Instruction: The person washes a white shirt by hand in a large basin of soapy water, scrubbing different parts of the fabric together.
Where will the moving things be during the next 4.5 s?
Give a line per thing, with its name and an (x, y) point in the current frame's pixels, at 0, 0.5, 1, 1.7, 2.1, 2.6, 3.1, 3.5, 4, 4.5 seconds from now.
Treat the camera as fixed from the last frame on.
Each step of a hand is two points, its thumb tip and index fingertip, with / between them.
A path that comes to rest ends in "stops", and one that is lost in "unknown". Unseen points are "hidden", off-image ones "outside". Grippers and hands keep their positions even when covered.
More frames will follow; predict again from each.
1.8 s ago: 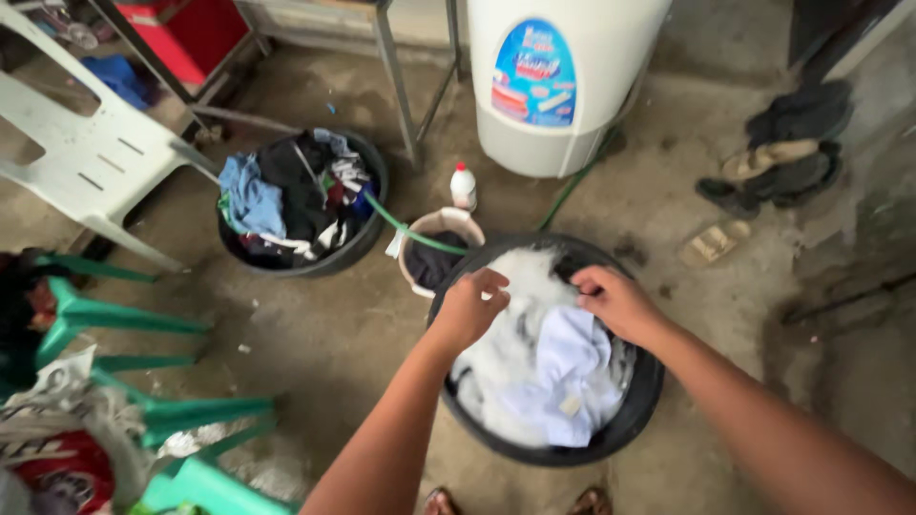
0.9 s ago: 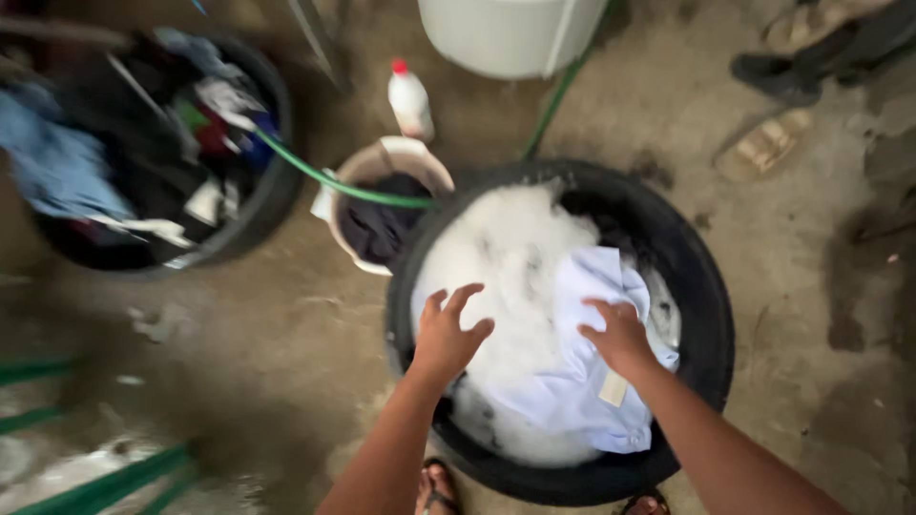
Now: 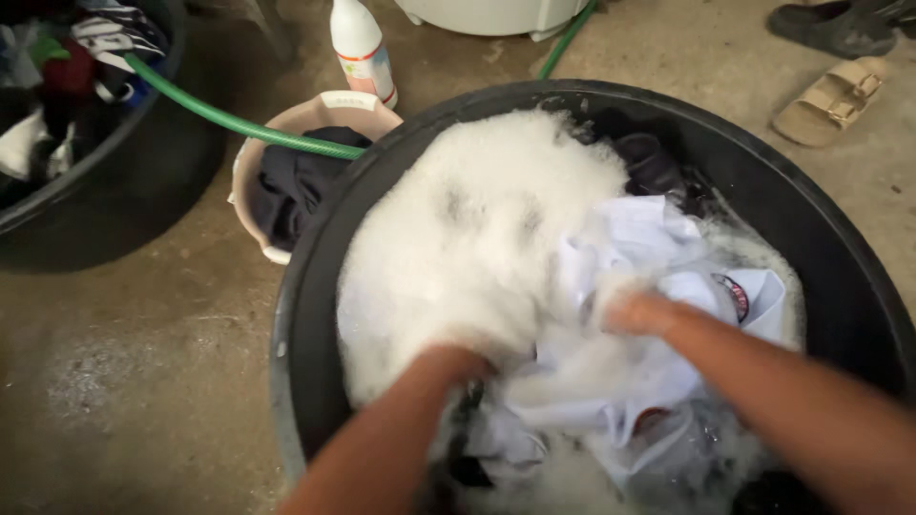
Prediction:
bluish-white shirt with badge: (658, 322) (676, 347) (727, 431) stops
small white cloth: hidden (484, 306) (538, 337) (540, 354) (532, 345) (519, 329) (529, 380) (555, 388) (560, 354) (531, 396)
cream soap bar: hidden hidden (642, 305) (722, 311) hidden hidden hidden hidden hidden (684, 436)
left hand: (514, 385)/(507, 345) (468, 340)/(458, 293) (605, 243)/(579, 249) (481, 330)/(460, 297) (482, 372)/(469, 355) (473, 304)/(452, 296) (511, 338)/(523, 335) (539, 339)/(547, 326) (564, 341)/(575, 330) (538, 340)/(501, 311)
right hand: (596, 275)/(597, 254) (571, 339)/(563, 309) (623, 300)/(654, 272) (673, 302)/(742, 302) (540, 369)/(542, 355) (578, 338)/(569, 312) (555, 340)/(542, 325) (568, 344)/(547, 327) (605, 326)/(611, 300) (534, 353)/(548, 314)

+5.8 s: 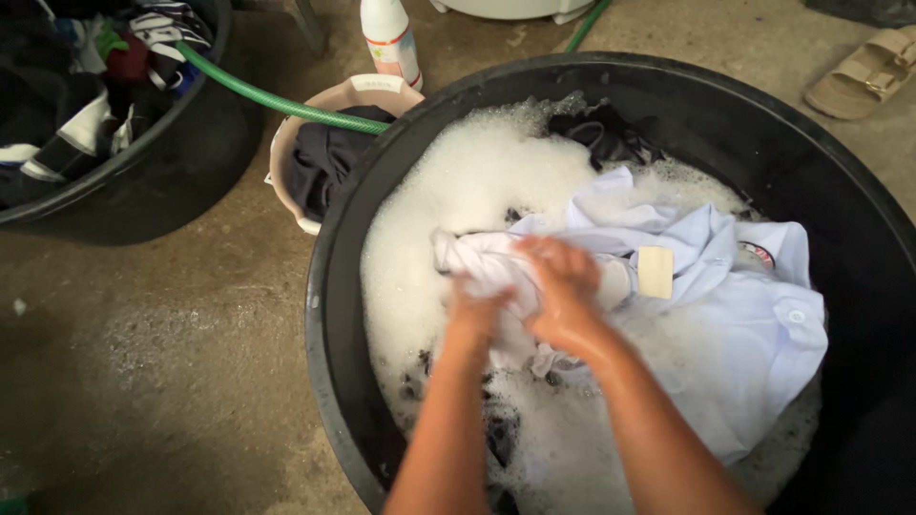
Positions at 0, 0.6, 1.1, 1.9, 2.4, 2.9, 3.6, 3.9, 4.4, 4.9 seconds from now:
small white cloth: (498, 279) (511, 291) (530, 272) (526, 285) (538, 310) (506, 283) (565, 283) (485, 235) (518, 278) (507, 263)
left hand: (494, 271)/(477, 260) (516, 263)/(535, 266) (451, 233)/(445, 226) (507, 258)/(520, 254) (504, 204)/(507, 234) (484, 256)/(515, 254) (521, 250)/(522, 254) (396, 172)/(425, 164) (510, 243)/(522, 245) (495, 226)/(480, 229)
right hand: (544, 305)/(538, 239) (510, 279)/(513, 286) (577, 232)/(588, 229) (502, 266)/(499, 253) (542, 299)/(534, 252) (480, 271)/(495, 276) (592, 215)/(587, 217) (532, 311)/(541, 285) (522, 260)/(527, 270) (526, 299)/(543, 240)

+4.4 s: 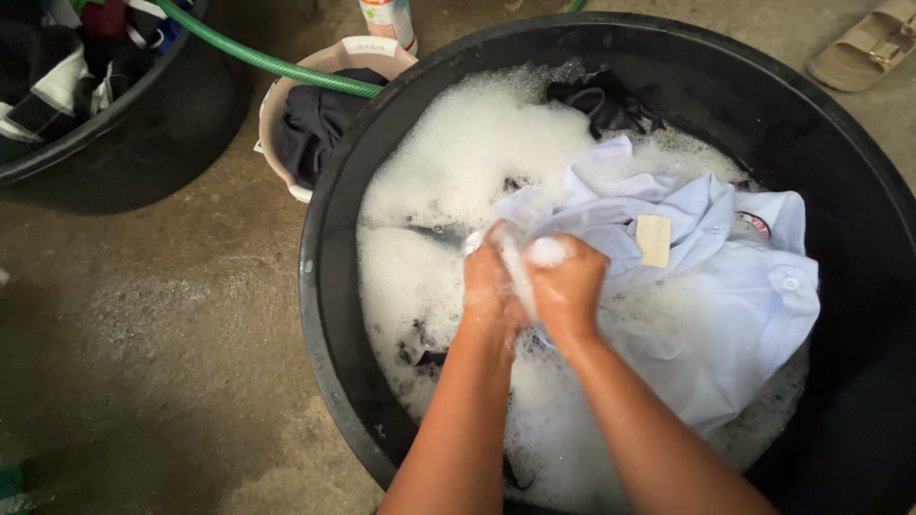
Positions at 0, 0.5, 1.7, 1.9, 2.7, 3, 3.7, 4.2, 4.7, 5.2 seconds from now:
small white cloth: (518, 265) (506, 251) (515, 251) (504, 225) (526, 271) (539, 299) (528, 300) (523, 244) (498, 283) (537, 265)
left hand: (508, 229)/(520, 231) (494, 213)/(477, 217) (514, 219)/(495, 211) (475, 189)/(479, 184) (480, 238)/(506, 239) (530, 236)/(528, 231) (518, 246)/(522, 237) (474, 199)/(479, 190) (513, 234)/(520, 226) (503, 225)/(511, 221)
right hand: (522, 247)/(528, 256) (526, 285)/(541, 225) (531, 284)/(542, 200) (550, 282)/(554, 258) (524, 256)/(553, 237) (536, 291)/(544, 230) (480, 279)/(484, 278) (514, 309)/(517, 238) (484, 266)/(494, 231) (554, 255)/(572, 209)

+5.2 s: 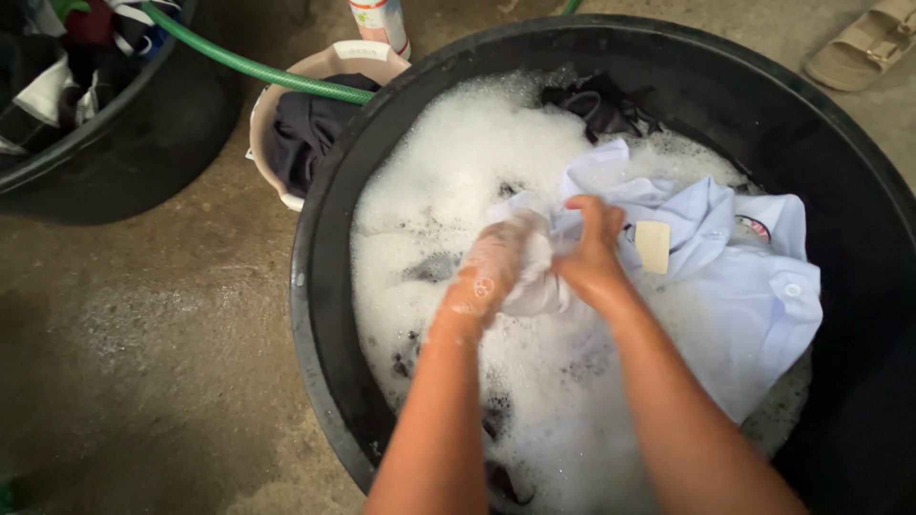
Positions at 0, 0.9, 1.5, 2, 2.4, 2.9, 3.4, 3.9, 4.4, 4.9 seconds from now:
small white cloth: (530, 269) (512, 272) (483, 233) (506, 271) (503, 246) (498, 264) outside (429, 103) (443, 116) (450, 161)
small beige basin: (321, 122) (321, 122) (321, 122) (321, 122) (321, 122) (321, 122) (321, 122) (429, 183) (412, 227) (404, 236)
dark wet garment: (312, 133) (312, 133) (312, 133) (312, 133) (312, 133) (312, 133) (312, 133) (312, 133) (312, 133) (359, 247)
green garden hose: (250, 67) (250, 67) (250, 67) (250, 67) (250, 67) (250, 67) (250, 67) (250, 67) (357, 106) (386, 110)
left hand: (493, 230)/(501, 225) (506, 234)/(517, 227) (444, 200)/(459, 194) (499, 245)/(513, 239) (450, 208)/(463, 215) (496, 304)/(494, 290) (422, 150)/(435, 132) (430, 260)/(385, 255) (360, 292)/(345, 289) (389, 216)/(366, 184)
right hand: (547, 258)/(563, 210) (490, 266)/(491, 253) (507, 303)/(518, 242) (479, 253)/(489, 245) (528, 238)/(532, 226) (514, 292)/(495, 271) outside (467, 93)/(452, 57) (453, 144)/(460, 113) (454, 197)/(434, 178)

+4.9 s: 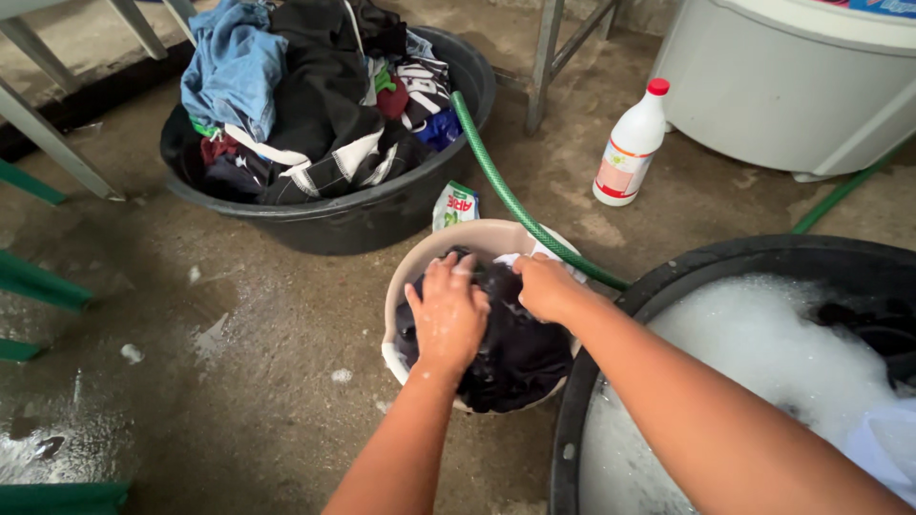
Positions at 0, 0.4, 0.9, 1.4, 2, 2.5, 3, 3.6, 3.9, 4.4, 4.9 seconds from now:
bluish-white shirt with badge: (884, 446) (884, 446) (884, 446) (884, 446) (884, 446) (763, 405) (800, 439) (746, 408) (748, 431) (820, 475) (768, 452)
small white cloth: (537, 260) (552, 277) (552, 277) (523, 303) (410, 340) stops
small beige basin: (484, 315) (499, 295) (472, 334) (473, 308) (347, 393) stops
dark wet garment: (494, 336) (497, 290) (469, 362) (327, 416) stops
green garden hose: (512, 207) (547, 179) (443, 222) stops
left hand: (476, 291)/(468, 257) (510, 337)/(494, 278) (450, 373)/(439, 345) (553, 271)/(549, 247) (607, 390)/(621, 334) (590, 392)/(608, 362) (611, 228)/(607, 257) (626, 427)/(635, 364) (594, 333)/(580, 325) (612, 249)/(606, 232) (592, 376)/(552, 313)
right hand: (528, 293)/(516, 269) (565, 249)/(573, 235) (540, 373)/(542, 364) (620, 268)/(618, 255) (685, 371)/(687, 356) (649, 389)/(654, 361) (619, 386)/(627, 356) (637, 393)/(653, 369) (638, 386)/(646, 356) (670, 366)/(685, 328) (689, 390)/(703, 359)

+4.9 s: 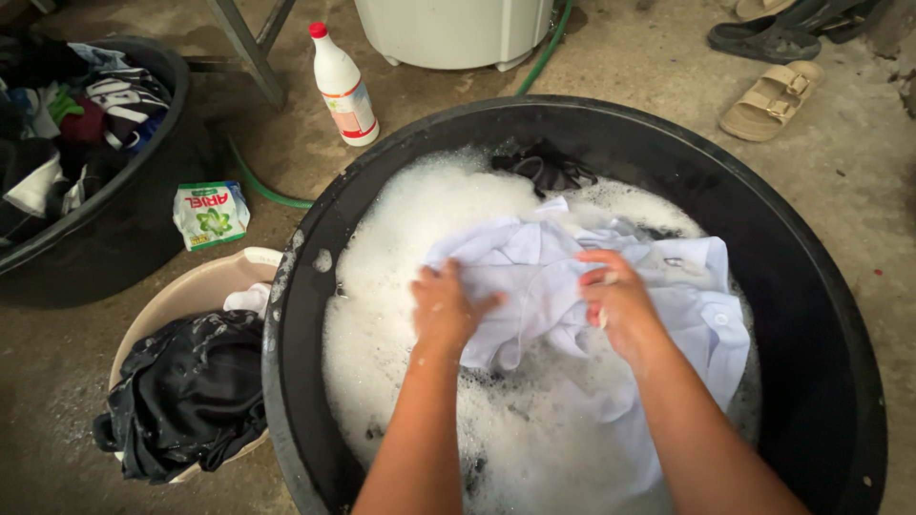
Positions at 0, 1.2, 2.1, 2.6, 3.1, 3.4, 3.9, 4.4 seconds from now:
cream soap bar: (601, 315) hidden (582, 288) hidden hidden hidden hidden hidden
left hand: (498, 305)/(451, 262) (496, 322)/(511, 302) (516, 314)/(526, 298) (509, 290)/(520, 268) (500, 281)/(522, 268) (500, 290)/(511, 284) (517, 282)/(539, 267) (580, 311)/(585, 291)
right hand: (586, 290)/(592, 260) (532, 333)/(526, 316) (582, 252)/(584, 250) (494, 290)/(508, 268) (486, 296)/(488, 274) (509, 297)/(507, 285) (522, 284)/(528, 265) (579, 268)/(584, 250)

